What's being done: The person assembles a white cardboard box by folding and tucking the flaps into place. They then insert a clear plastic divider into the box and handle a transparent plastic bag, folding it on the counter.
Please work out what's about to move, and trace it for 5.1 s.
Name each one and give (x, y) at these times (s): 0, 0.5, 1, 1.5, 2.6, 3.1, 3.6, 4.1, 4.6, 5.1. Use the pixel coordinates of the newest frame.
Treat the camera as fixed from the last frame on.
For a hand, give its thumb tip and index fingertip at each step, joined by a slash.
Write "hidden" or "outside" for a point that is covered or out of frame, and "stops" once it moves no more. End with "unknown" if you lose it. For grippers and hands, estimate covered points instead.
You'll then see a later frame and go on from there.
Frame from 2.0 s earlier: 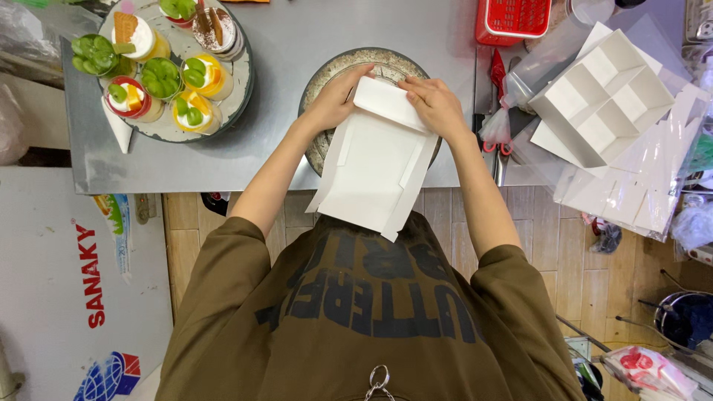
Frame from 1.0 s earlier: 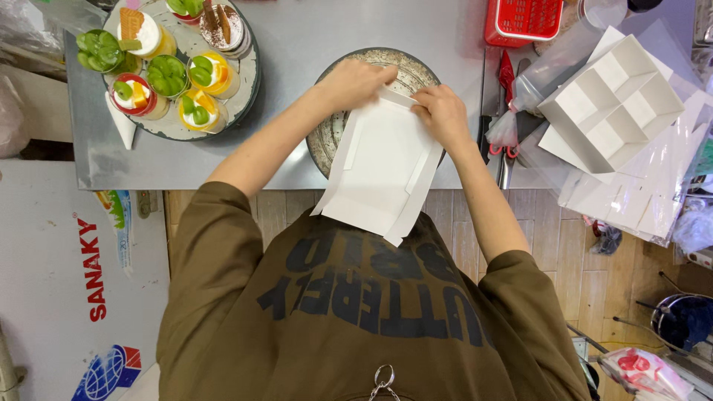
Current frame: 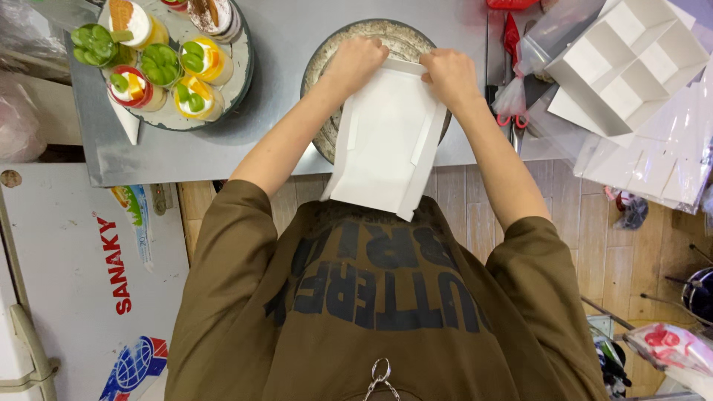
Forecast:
white cardboard box: (385, 136) (384, 136) (379, 132) (379, 138) (380, 137) (408, 130) (408, 107) (420, 99) (418, 102) (426, 95)
left hand: (371, 61)/(376, 58) (365, 76)/(366, 33) (331, 124)/(344, 108) (364, 75)/(362, 17) (348, 73)/(358, 34) (377, 59)/(384, 54) (386, 35)/(389, 29) (387, 33)/(389, 25) (387, 34)/(387, 26) (378, 29)/(380, 21)
right hand: (425, 78)/(427, 70) (395, 73)/(395, 61) (393, 72)/(396, 63) (391, 73)/(397, 67) (388, 72)/(393, 62) (432, 70)/(440, 27) (412, 58)/(421, 33) (405, 40)/(411, 3) (401, 30)/(417, 11) (443, 63)/(454, 30)

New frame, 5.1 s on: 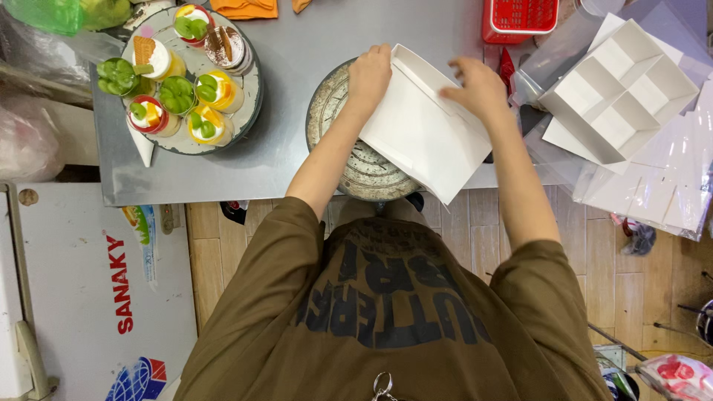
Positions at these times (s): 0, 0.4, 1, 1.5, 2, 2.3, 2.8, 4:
white cardboard box: (427, 125) (414, 140) (399, 143) (388, 133) (380, 129) (377, 128) (377, 127) (379, 133)
left hand: (381, 63)/(382, 57) (412, 152)/(418, 132) (337, 209)/(359, 193) (350, 157)/(346, 150) (355, 146)/(375, 124) (355, 149)/(375, 127) (363, 155)/(382, 135) (362, 204)/(349, 185)
right hand: (443, 96)/(454, 66) (466, 154)/(459, 132) (456, 199)/(442, 172) (423, 172)/(431, 167) (397, 147)/(396, 143) (396, 150)/(394, 147) (397, 146)/(401, 147) (396, 154)/(403, 152)

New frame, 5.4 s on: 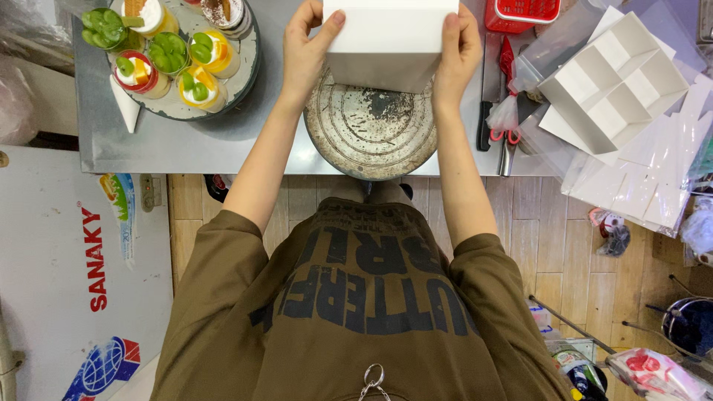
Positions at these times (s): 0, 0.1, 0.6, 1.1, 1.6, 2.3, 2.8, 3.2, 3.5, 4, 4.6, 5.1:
white cardboard box: (384, 39) (383, 39) (385, 79) (372, 109) (382, 102) (380, 125) (368, 132) (361, 138) (361, 132) stops
left hand: (339, 17)/(336, 18) (341, 15)/(329, 1) (344, 78)/(341, 61) (356, 162)/(349, 145) (404, 149)/(403, 136) (428, 124)/(416, 118) (389, 97)/(411, 102) (401, 117)/(384, 93) (398, 130)/(401, 116) (394, 89)/(416, 72) (382, 96)/(410, 71) (385, 80)/(390, 66)
right hand: (453, 18)/(447, 21) (445, 13)/(454, 15) (418, 108)/(428, 74) (389, 171)/(394, 155) (450, 125)/(471, 107) (463, 127)/(426, 118) (404, 130)/(426, 101) (401, 137)/(418, 102) (405, 132)/(414, 106) (403, 119)/(411, 90) (400, 113)/(404, 89) (397, 114)/(399, 83)

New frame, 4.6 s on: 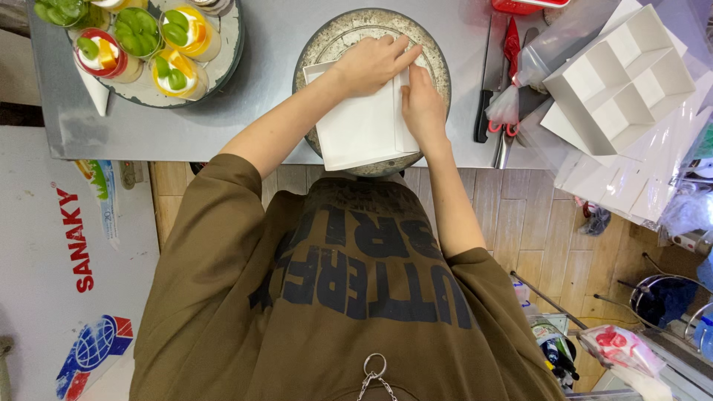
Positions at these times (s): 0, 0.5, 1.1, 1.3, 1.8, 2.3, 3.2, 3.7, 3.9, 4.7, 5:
white cardboard box: (362, 114) (359, 109) (388, 108) (403, 105) (408, 102) (411, 100) (413, 101) (402, 102) (407, 100) (398, 103) (402, 97)
left hand: (385, 71)/(416, 43) (389, 53)/(395, 38) (354, 55)/(356, 36) (351, 66)/(354, 60) (399, 50)/(395, 41) (398, 45)/(393, 38) (396, 43)/(393, 38) (401, 49)/(409, 40) (397, 49)/(395, 45) (407, 38)/(402, 33) (399, 50)/(396, 32)
right hand: (404, 89)/(410, 63) (401, 90)/(404, 56) (413, 79)/(434, 38) (442, 90)/(455, 49) (426, 64)/(434, 33) (415, 49)/(413, 10) (416, 36)/(419, 22) (419, 44)/(421, 33) (421, 50)/(424, 34) (417, 60)/(434, 46) (468, 85)/(488, 54)

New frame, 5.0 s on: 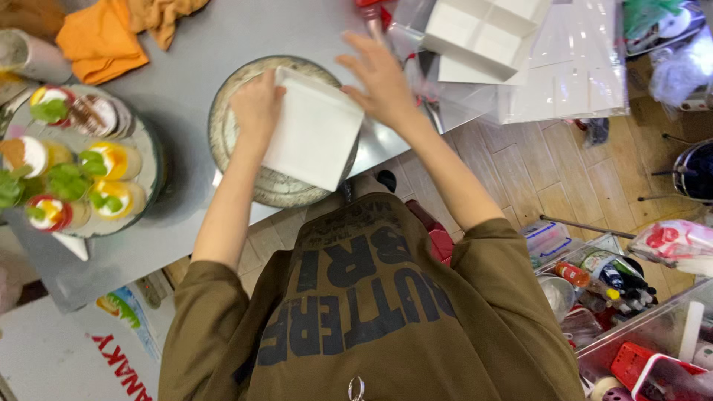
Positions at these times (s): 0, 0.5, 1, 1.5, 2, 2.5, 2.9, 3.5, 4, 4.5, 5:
white cardboard box: (306, 127) (273, 152) stops
white four-compartment box: (486, 25) (473, 28) (554, 77) stops
folding white cardboard insert: (468, 72) (468, 72) (459, 34) (456, 35) (458, 39) (353, 49) (322, 93) (244, 116) (271, 181) (195, 183) (215, 205)
left hand: (283, 89)/(271, 77) (388, 49)/(378, 45) (439, 61)/(415, 10) (441, 44)/(401, 2) (434, 93)/(429, 11) (357, 100)/(348, 83) (266, 158)/(223, 117) (315, 216)/(255, 170) (266, 208)/(282, 177) (160, 193)/(202, 177) (144, 176)/(183, 166)
right hand: (349, 91)/(345, 60) (518, 54)/(527, 48) (557, 112)/(575, 110) (480, 54)/(499, 22) (475, 85)/(495, 22) (392, 93)/(391, 72) (354, 87)/(351, 81) (284, 144)/(295, 134) (263, 201)/(265, 180) (238, 231)/(237, 205) (266, 245)/(256, 213)

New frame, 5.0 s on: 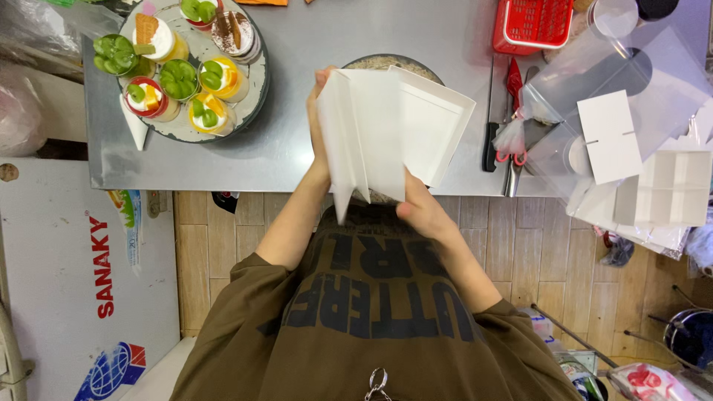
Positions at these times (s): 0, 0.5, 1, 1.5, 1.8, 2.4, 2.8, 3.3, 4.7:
white cardboard box: (423, 125) (423, 125) (423, 125) (437, 119) (437, 114) (424, 102) (423, 102) (427, 101) (442, 111)
folding white cardboard insert: (363, 136) (416, 124) (415, 118) (428, 124) (429, 118) (418, 107) (417, 105) (418, 107) (413, 112)
slotted white divider card: (609, 137) (609, 137) (609, 137) (609, 137) (609, 137) (609, 137) (609, 137) (609, 137) (603, 109)
left hand: (329, 77)/(350, 86) (377, 118)/(382, 108) (385, 97)/(365, 89) (389, 116)/(384, 87) (389, 121)/(384, 86) (390, 157)/(408, 88) (398, 158)/(417, 84) (402, 160)/(413, 83) (411, 125)/(402, 128)
right hand: (389, 195)/(377, 163) (438, 148)/(477, 122) (422, 115)/(429, 123) (427, 120)/(440, 104) (414, 123)/(434, 103) (422, 106)/(424, 110) (425, 103)/(425, 106) (468, 99)/(470, 97) (552, 148)/(636, 108)

